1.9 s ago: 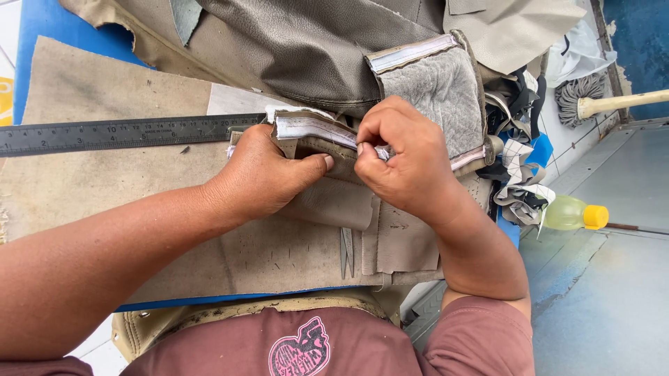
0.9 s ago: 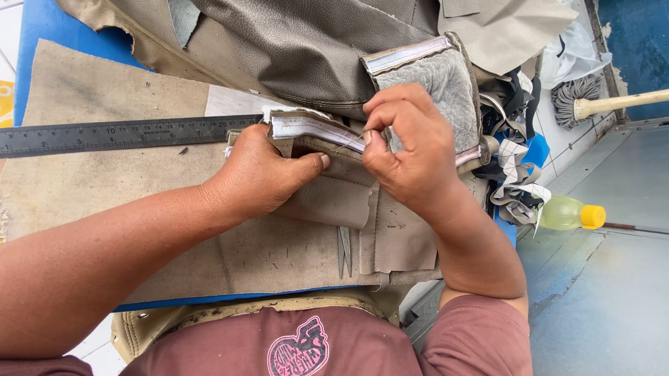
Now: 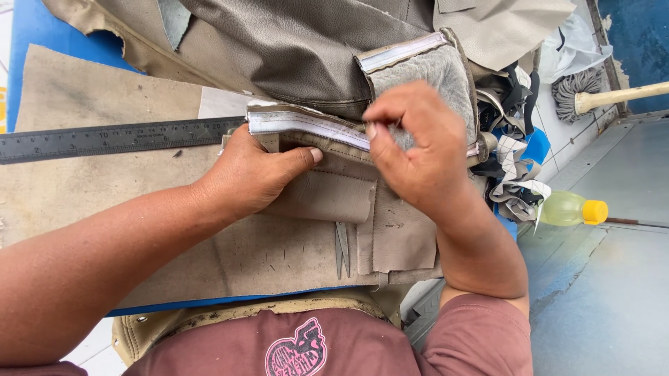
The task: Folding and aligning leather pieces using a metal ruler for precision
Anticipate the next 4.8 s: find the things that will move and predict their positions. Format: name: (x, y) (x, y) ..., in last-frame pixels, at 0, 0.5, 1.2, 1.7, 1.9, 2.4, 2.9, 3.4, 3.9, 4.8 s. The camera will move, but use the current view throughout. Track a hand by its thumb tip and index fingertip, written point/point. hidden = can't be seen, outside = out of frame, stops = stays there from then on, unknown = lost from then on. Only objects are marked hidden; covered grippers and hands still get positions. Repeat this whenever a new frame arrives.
left hand: (317, 150)/(324, 134) (313, 151)/(321, 131) (319, 147)/(327, 137) (314, 171)/(311, 162) (309, 169)/(294, 175) (319, 151)/(323, 144) (324, 155)/(325, 147) (324, 152)/(333, 125) (324, 158)/(332, 129) (313, 153)/(321, 132)
right hand: (374, 122)/(369, 118) (343, 144)/(338, 105) (341, 146)/(335, 147) (340, 165)/(341, 157) (331, 152)/(337, 151) (341, 141)/(340, 142) (335, 141)/(332, 147) (335, 144)/(338, 146) (342, 145)/(346, 148) (354, 138)/(356, 118)

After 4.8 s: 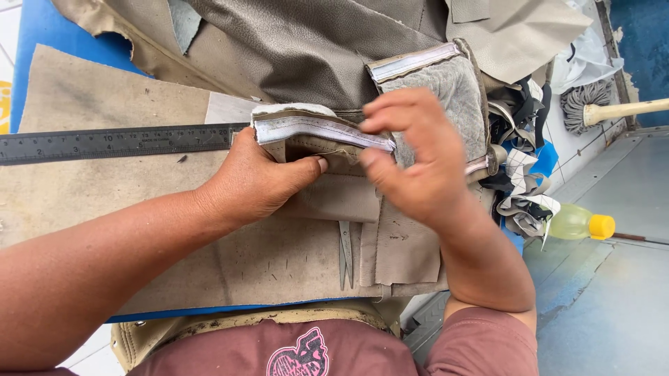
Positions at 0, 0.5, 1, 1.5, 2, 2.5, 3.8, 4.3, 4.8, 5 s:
taupe leather piece with white zipper edge: (319, 161) (318, 159) (317, 161) (316, 160) (307, 162) (315, 163) (317, 184) stops
left hand: (320, 160)/(329, 139) (318, 155)/(323, 142) (319, 160)/(334, 141) (322, 146)/(330, 134) (303, 121)/(257, 185) (295, 145)/(295, 148) (335, 178)/(338, 160) (335, 181)/(338, 171) (334, 181)/(334, 173) (331, 183)/(333, 176)
right hand: (364, 148)/(366, 128) (407, 120)/(403, 122) (363, 137)/(362, 128) (367, 131)/(369, 114) (383, 135)/(382, 110) (351, 145)/(346, 123) (347, 162)/(346, 165) (346, 164)/(344, 166) (338, 172)/(340, 170) (343, 166)/(341, 169)

